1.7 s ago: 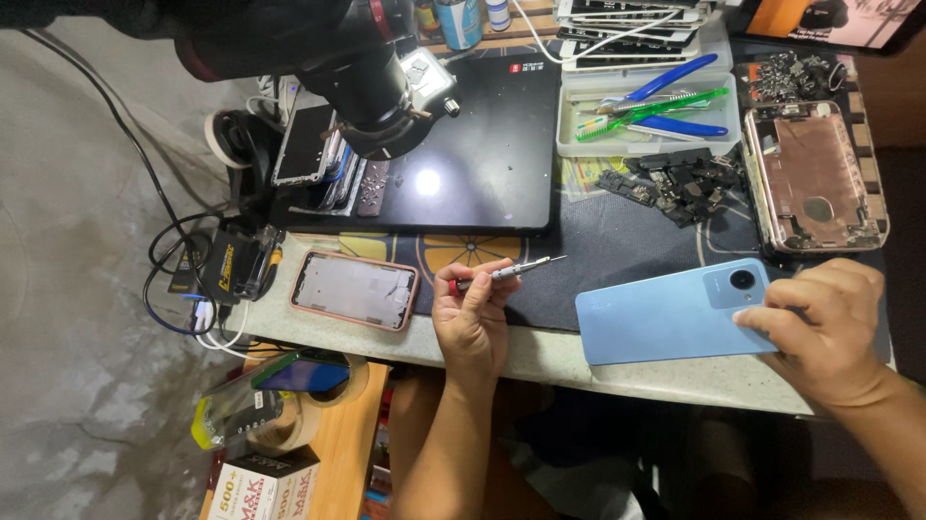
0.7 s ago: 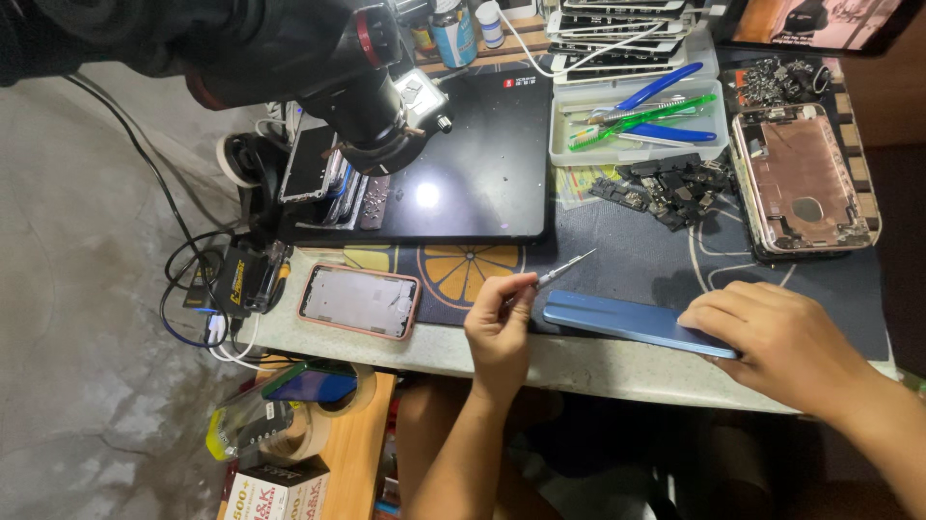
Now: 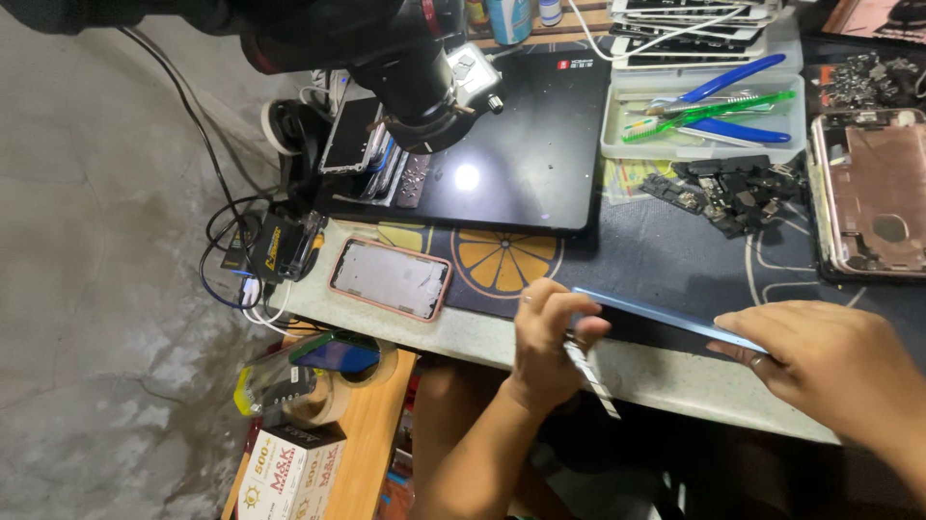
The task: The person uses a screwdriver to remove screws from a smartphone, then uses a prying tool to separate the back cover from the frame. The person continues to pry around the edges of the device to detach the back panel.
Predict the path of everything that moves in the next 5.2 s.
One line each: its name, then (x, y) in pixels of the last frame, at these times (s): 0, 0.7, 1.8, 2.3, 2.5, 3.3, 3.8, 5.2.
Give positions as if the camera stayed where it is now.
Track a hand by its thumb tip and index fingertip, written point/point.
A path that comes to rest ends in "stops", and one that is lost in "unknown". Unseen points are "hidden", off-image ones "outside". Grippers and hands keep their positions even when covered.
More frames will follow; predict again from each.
light blue smartphone: (668, 319) (693, 311) (694, 323) (687, 321) (673, 325) (666, 329) (664, 324) (662, 316)
red-capped precision screwdriver: (589, 376) (619, 371) (620, 375) (610, 364) (575, 297) (697, 248) (687, 239) (687, 239)
left hand: (614, 318)/(589, 303) (625, 319)/(610, 297) (631, 326)/(617, 303) (632, 333)/(613, 304) (623, 290)/(585, 276) (682, 261)/(664, 216) (635, 159)/(629, 153) (742, 90)/(736, 93)
right hand: (732, 355)/(727, 322) (784, 357)/(767, 311) (877, 356)/(870, 308) (749, 351)/(711, 293) (767, 358)/(698, 306) (765, 359)/(692, 303) (772, 353)/(699, 306) (746, 350)/(685, 297)

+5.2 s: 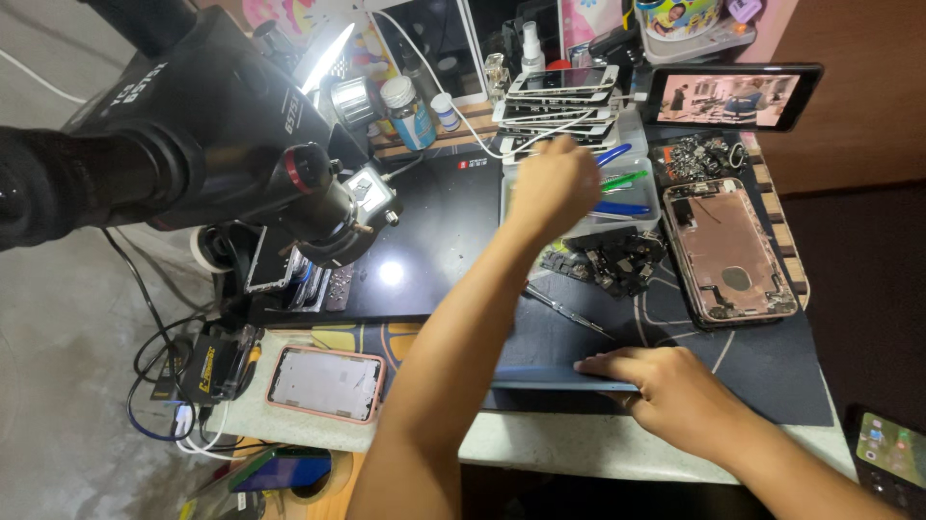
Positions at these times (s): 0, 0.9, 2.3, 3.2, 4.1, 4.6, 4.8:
red-capped precision screwdriver: (564, 311) (564, 311) (564, 311) (564, 311) (532, 283) (564, 298) (562, 301)
left hand: (590, 172)/(588, 174) (512, 179)/(512, 181) (505, 153)/(499, 151) (574, 224)/(570, 205) (519, 304)/(511, 294) (535, 298)/(540, 277) (536, 241)/(538, 235)
right hand: (636, 400)/(576, 359) (634, 385)/(582, 360) (618, 395)/(581, 360) (620, 401)/(577, 360) (601, 387)/(586, 356) (611, 390)/(583, 355) (612, 395)/(581, 354)

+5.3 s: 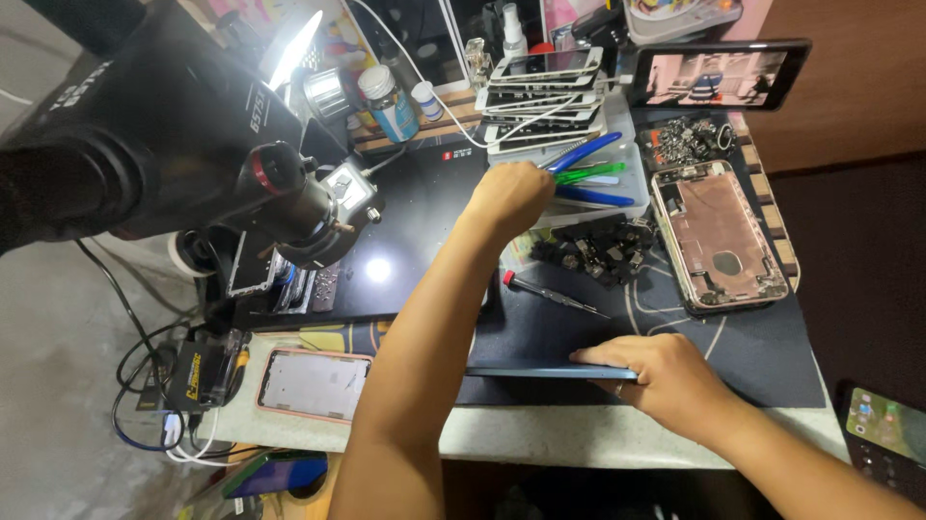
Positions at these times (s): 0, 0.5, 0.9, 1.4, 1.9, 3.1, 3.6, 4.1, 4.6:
light blue smartphone: (551, 371) (554, 370) (551, 366) (561, 349) (538, 348) (533, 351) (532, 352) stops
left hand: (535, 193)/(533, 198) (538, 189)/(543, 187) (540, 184)/(534, 175) (554, 337)/(540, 332) (566, 349)/(569, 342) (568, 362)/(573, 352) (577, 370)/(587, 363) (572, 351)/(572, 352) (569, 351)/(569, 356)
right hand: (599, 387)/(578, 352) (597, 386)/(573, 353) (597, 380)/(579, 351) (579, 367)/(576, 343) (574, 363)/(574, 338) (572, 369)/(570, 342) (579, 367)/(568, 345) (565, 366)/(565, 346) (564, 365)/(566, 348)

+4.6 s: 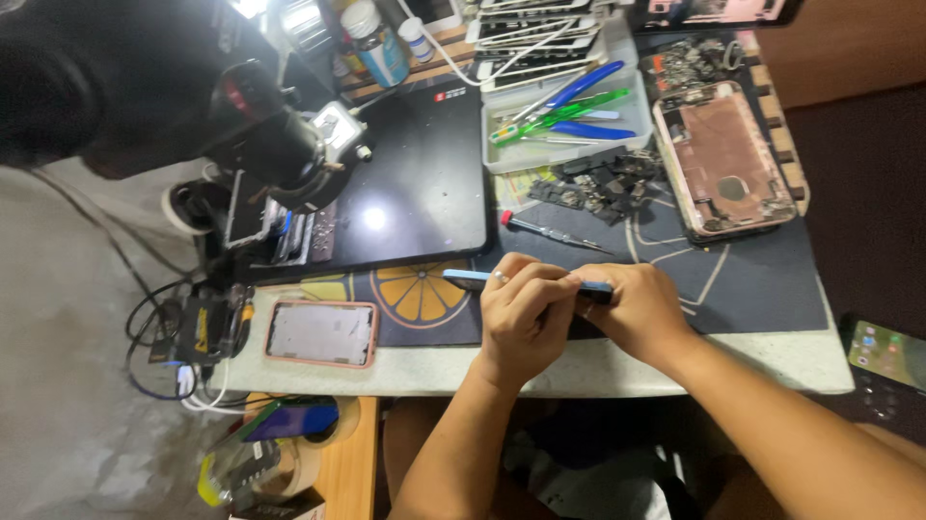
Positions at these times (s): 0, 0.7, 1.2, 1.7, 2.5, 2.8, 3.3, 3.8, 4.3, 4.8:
light blue smartphone: (528, 285) (539, 284) (540, 281) (532, 277) (475, 274) (474, 275) (555, 280) (537, 276) (538, 279) (545, 282)
small SIM card tray: hidden hidden hidden hidden hidden hidden (581, 292) (429, 236) stops
left hand: (571, 281)/(571, 284) (492, 182)/(487, 173) (514, 143)/(515, 131) (590, 299)/(578, 289) (595, 296)/(594, 290) (608, 298)/(584, 299) (592, 309)/(581, 292) (449, 190)/(454, 191) (439, 209)/(436, 199) (565, 223)/(585, 221)
right hand: (568, 302)/(569, 286) (564, 300)/(566, 280) (567, 300)/(576, 285) (585, 292)/(599, 286) (595, 286)/(606, 287) (594, 293)/(602, 289) (578, 302)/(585, 288) (570, 297)/(576, 277) stops

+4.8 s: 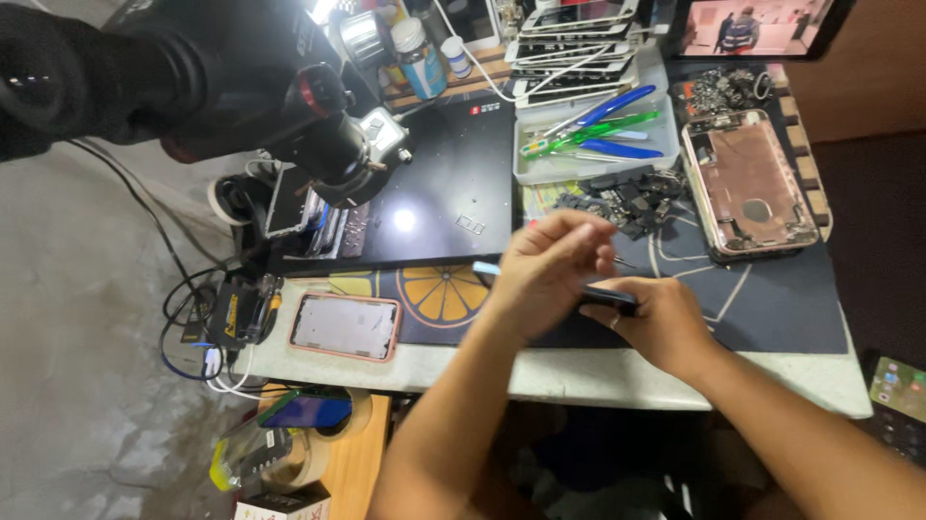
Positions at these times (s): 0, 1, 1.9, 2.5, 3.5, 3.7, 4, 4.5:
light blue smartphone: (564, 290) (566, 300) (562, 296) (567, 300) (561, 285) (562, 284) (563, 282) (545, 296)
slim metal prying tool: hidden hidden hidden hidden (425, 214) (470, 292) (488, 325) (532, 350)
left hand: (589, 230)/(608, 230) (568, 151)/(569, 152) (556, 129)/(566, 124) (571, 111)/(574, 114) (409, 216)/(437, 220) (459, 288)/(462, 285) (526, 309)/(522, 292) (575, 313)/(566, 307)
right hand: (591, 310)/(596, 290) (589, 314)/(588, 293) (588, 313)/(589, 292) (587, 317)/(590, 295) (592, 306)/(594, 283) (608, 308)/(590, 276) (623, 296)/(607, 278) (608, 298)/(587, 287)

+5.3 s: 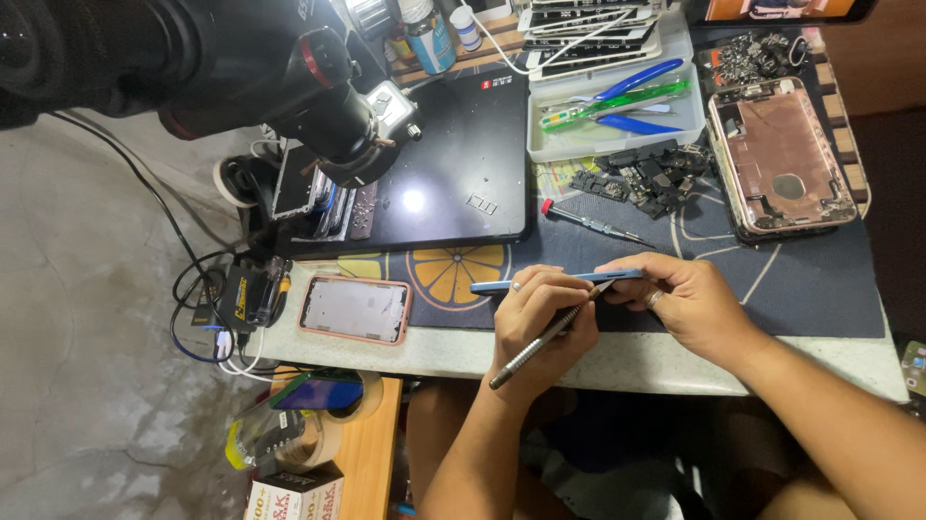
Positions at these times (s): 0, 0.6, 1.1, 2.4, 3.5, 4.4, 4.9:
slim metal prying tool: (548, 335) (553, 342) (563, 361) (566, 364) (557, 353) stops

